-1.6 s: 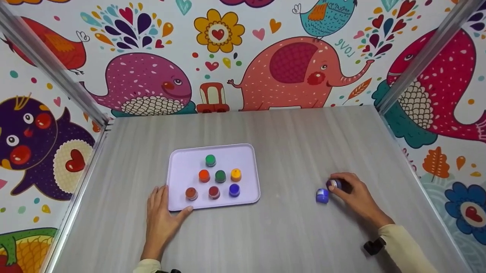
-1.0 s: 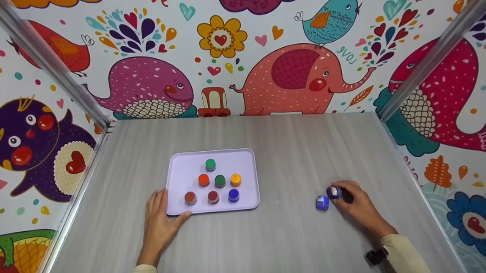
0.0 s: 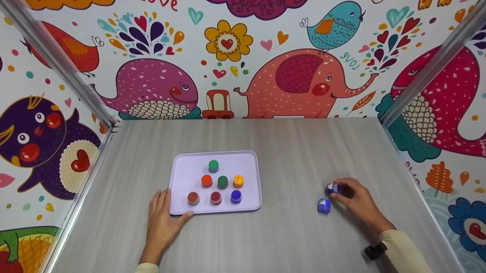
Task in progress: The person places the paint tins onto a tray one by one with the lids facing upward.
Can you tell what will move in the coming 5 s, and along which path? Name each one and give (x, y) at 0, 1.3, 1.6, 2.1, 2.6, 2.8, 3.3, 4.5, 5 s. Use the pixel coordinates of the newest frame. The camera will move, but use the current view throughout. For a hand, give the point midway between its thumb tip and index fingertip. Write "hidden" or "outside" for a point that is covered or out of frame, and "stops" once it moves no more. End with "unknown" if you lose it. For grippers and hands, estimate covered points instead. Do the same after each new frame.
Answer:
dark purple paint tin: (333, 189) (307, 176) (300, 175) (290, 173) (279, 170) (275, 169) (265, 166) (237, 165) (232, 166)
right hand: (332, 193) (305, 180) (298, 178) (288, 178) (277, 175) (273, 174) (262, 171) (234, 170) (228, 171)

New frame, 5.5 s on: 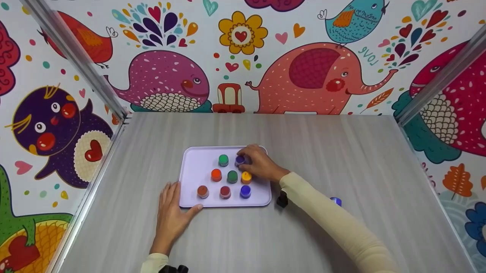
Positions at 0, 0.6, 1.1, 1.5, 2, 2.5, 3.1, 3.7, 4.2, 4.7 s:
right hand: (237, 165) (255, 166) (268, 169) (285, 174) (302, 187) (316, 195) (328, 205) (335, 210) (333, 209) (333, 203)

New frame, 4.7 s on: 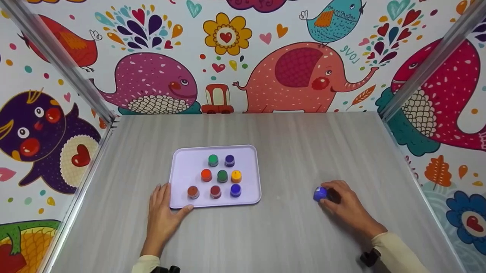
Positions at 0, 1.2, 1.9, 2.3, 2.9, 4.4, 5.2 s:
blue paint tin: (320, 194) (296, 184) (278, 178) (267, 176) (255, 172) (244, 163) (244, 163)
right hand: (321, 198) (295, 187) (277, 182) (266, 180) (254, 175) (246, 164) (282, 163)

